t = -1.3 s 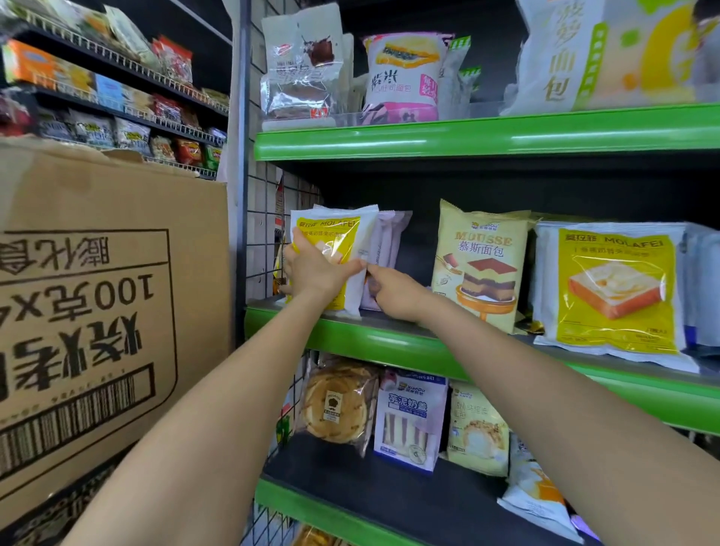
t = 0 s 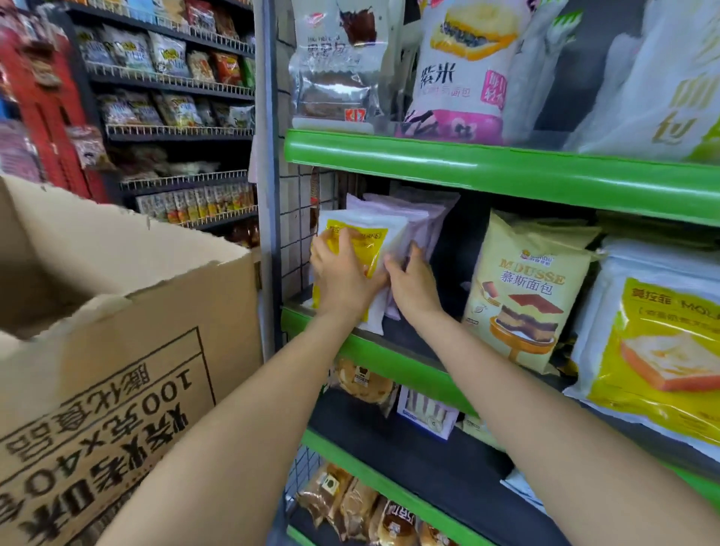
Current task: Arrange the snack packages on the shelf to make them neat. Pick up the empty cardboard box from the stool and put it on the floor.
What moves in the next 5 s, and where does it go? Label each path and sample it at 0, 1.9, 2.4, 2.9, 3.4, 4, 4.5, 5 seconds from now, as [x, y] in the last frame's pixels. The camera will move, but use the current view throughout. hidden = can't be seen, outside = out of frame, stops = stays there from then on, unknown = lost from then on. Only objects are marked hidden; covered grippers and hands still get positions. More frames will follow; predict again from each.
empty brown cardboard box: [112, 349] outside hidden hidden hidden hidden hidden hidden

